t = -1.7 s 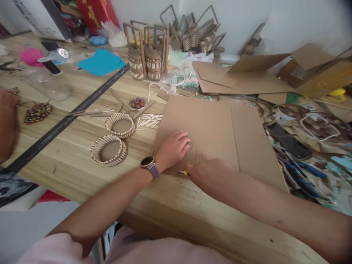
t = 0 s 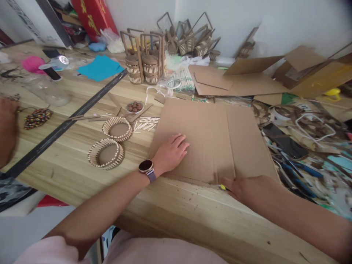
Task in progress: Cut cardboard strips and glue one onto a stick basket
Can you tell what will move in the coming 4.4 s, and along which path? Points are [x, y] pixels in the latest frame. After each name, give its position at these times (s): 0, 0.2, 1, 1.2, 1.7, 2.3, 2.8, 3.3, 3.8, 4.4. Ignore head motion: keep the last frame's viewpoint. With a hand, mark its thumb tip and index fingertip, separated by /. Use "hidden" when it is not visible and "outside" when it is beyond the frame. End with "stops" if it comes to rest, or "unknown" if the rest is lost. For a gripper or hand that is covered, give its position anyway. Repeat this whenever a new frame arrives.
black and yellow utility knife: hidden hidden [185, 176] [184, 176] [182, 176] [188, 178] [211, 183] [228, 185] [201, 177] [176, 174]
left hand: [185, 151]/[187, 146] [186, 151]/[188, 147] [181, 142]/[186, 144] [182, 142]/[186, 144] [182, 142]/[186, 145] [184, 149]/[187, 149] [184, 150]/[187, 149] [183, 149]/[187, 148] [177, 150]/[183, 148] [177, 148]/[181, 147]

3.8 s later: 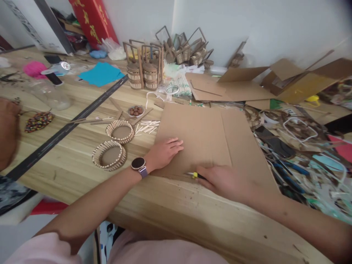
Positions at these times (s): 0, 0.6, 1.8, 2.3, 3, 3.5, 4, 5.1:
large cardboard sheet: [210, 143] [207, 141] [209, 142] [210, 144] [215, 145] stops
black and yellow utility knife: [201, 177] [177, 174] [181, 176] [207, 180] [181, 179] [177, 179] [180, 182] [175, 180]
left hand: [177, 151]/[183, 150] [177, 150]/[181, 148] [178, 152]/[182, 146] [181, 153]/[185, 147] [186, 155]/[190, 150] [187, 156]/[190, 148] [188, 158]/[191, 149] [188, 160]/[191, 149]
right hand: [198, 178]/[199, 179] [177, 175]/[180, 176] [198, 178]/[187, 177] [202, 181]/[204, 185] [183, 181]/[184, 181] [186, 179]/[183, 181] [188, 183]/[184, 181] [176, 180]/[179, 181]

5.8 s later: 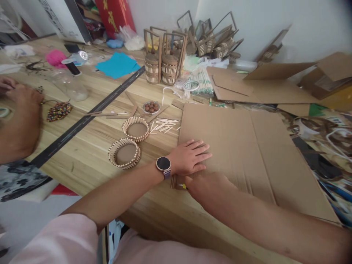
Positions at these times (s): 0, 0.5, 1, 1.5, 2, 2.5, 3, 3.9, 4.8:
black and yellow utility knife: [185, 186] [205, 191] [189, 187] [188, 186] [186, 186] [203, 188] [189, 187] [242, 177] [253, 172]
left hand: [206, 168]/[211, 154] [207, 168]/[212, 154] [207, 168]/[212, 155] [207, 168]/[212, 155] [207, 168]/[212, 155] [206, 168]/[212, 155] [208, 168]/[212, 155] [204, 158]/[206, 147] [179, 175]/[176, 163]
right hand: [201, 190]/[192, 187] [215, 192]/[212, 194] [192, 186]/[194, 187] [192, 186]/[193, 187] [199, 187]/[191, 185] [205, 188]/[202, 187] [193, 187]/[194, 187] [232, 176]/[236, 176] [322, 216]/[321, 215]

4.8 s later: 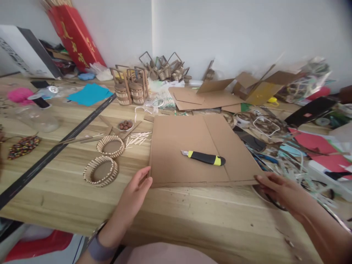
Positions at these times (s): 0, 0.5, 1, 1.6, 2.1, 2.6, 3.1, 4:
large cardboard sheet: [195, 147] [198, 150] [197, 150] [194, 149] [192, 151] [193, 153] [192, 154] [198, 157]
left hand: [152, 176]/[151, 168] [145, 178]/[136, 163] [160, 176]/[156, 175] [156, 174]/[160, 186] [169, 176]/[174, 194] [179, 181]/[183, 203] [184, 196]/[187, 209] [187, 200]/[188, 172]
right hand: [254, 177]/[255, 176] [261, 188]/[268, 189] [254, 186]/[253, 190] [215, 188]/[211, 193] [215, 189]/[211, 199] [201, 186]/[194, 202] [200, 189]/[197, 205] [192, 198]/[191, 212]

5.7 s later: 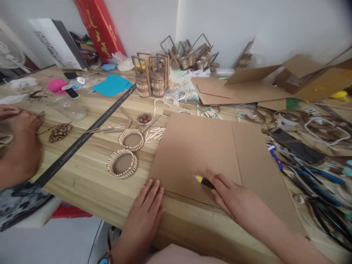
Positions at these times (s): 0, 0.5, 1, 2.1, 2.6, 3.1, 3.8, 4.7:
black and yellow utility knife: [208, 183] [188, 198] [188, 196] hidden hidden [308, 223] [276, 182] [276, 182]
left hand: [161, 207]/[163, 189] [161, 206]/[165, 189] [163, 205]/[169, 191] [162, 204]/[168, 190] [161, 204]/[168, 190] [163, 206]/[169, 190] [149, 189]/[149, 176] [183, 191]/[174, 198]
right hand: [212, 189]/[202, 178] [200, 202]/[194, 201] [202, 201]/[196, 202] unknown

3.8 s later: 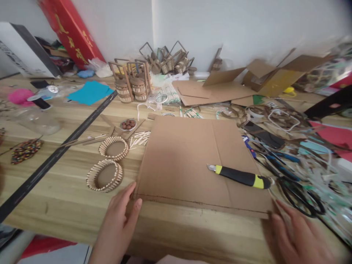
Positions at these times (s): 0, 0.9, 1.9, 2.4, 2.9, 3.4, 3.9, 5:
left hand: [137, 198]/[136, 184] [170, 193]/[163, 203] [164, 203]/[160, 204] [164, 197]/[165, 199] [168, 192]/[169, 200] [171, 190]/[165, 191] [169, 191]/[163, 199] [158, 189]/[162, 199]
right hand: [269, 213]/[270, 195] [282, 228]/[277, 214] unknown

